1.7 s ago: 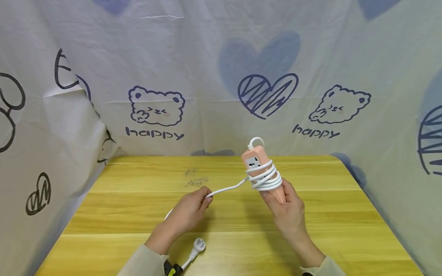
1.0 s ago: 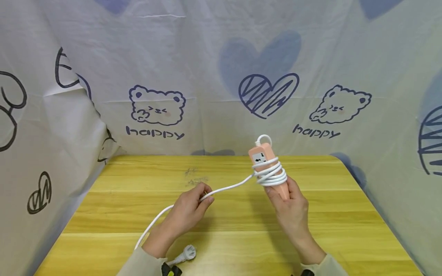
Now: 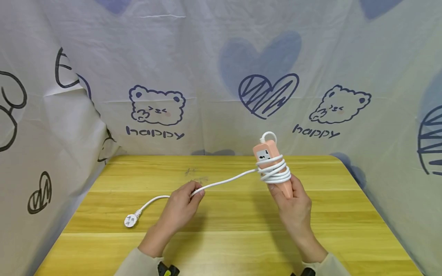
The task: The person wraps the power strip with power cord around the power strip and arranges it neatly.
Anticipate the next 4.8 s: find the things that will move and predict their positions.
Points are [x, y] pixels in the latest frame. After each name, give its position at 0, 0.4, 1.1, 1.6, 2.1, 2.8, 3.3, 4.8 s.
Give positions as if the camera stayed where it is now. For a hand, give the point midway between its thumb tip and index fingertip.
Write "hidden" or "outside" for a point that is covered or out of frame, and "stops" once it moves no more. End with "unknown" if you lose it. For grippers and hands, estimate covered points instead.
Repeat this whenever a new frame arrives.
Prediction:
pink power strip with white cord: [274, 169] [271, 170] [248, 189] [236, 230] [236, 223] [247, 186] [262, 175] [268, 172]
left hand: [204, 189] [201, 185] [217, 190] [223, 190] [225, 193] [230, 204] [227, 206] [205, 191]
right hand: [272, 176] [271, 176] [251, 191] [239, 223] [240, 215] [253, 186] [264, 180] [271, 177]

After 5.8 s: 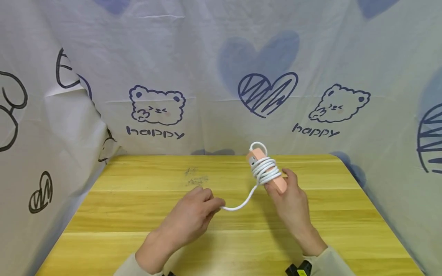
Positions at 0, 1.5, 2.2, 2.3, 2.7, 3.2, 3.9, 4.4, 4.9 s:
pink power strip with white cord: [266, 170] [234, 200] [251, 181] [249, 184] [243, 201] [240, 203] [233, 210] [230, 212] [230, 208]
right hand: [269, 176] [242, 199] [255, 188] [254, 190] [247, 204] [242, 209] [230, 213] [226, 225] [243, 223]

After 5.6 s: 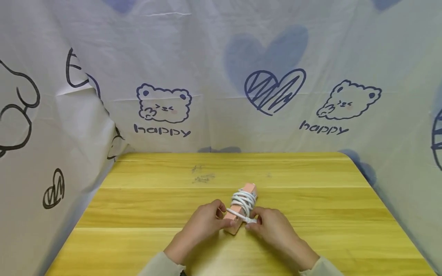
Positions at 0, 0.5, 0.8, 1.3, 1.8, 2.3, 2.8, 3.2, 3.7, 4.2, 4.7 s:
pink power strip with white cord: [241, 207] [233, 206] [231, 205] [235, 206] [235, 206] [227, 204] [231, 203] [232, 202] [232, 205] [233, 208] [233, 209]
left hand: [228, 212] [226, 214] [226, 216] [227, 209] [226, 212] [216, 210] [217, 207] [220, 208] [220, 214] [224, 218] [222, 211]
right hand: [245, 219] [239, 217] [239, 216] [243, 218] [243, 217] [235, 217] [236, 218] [235, 222] [239, 198] [232, 184] [232, 188]

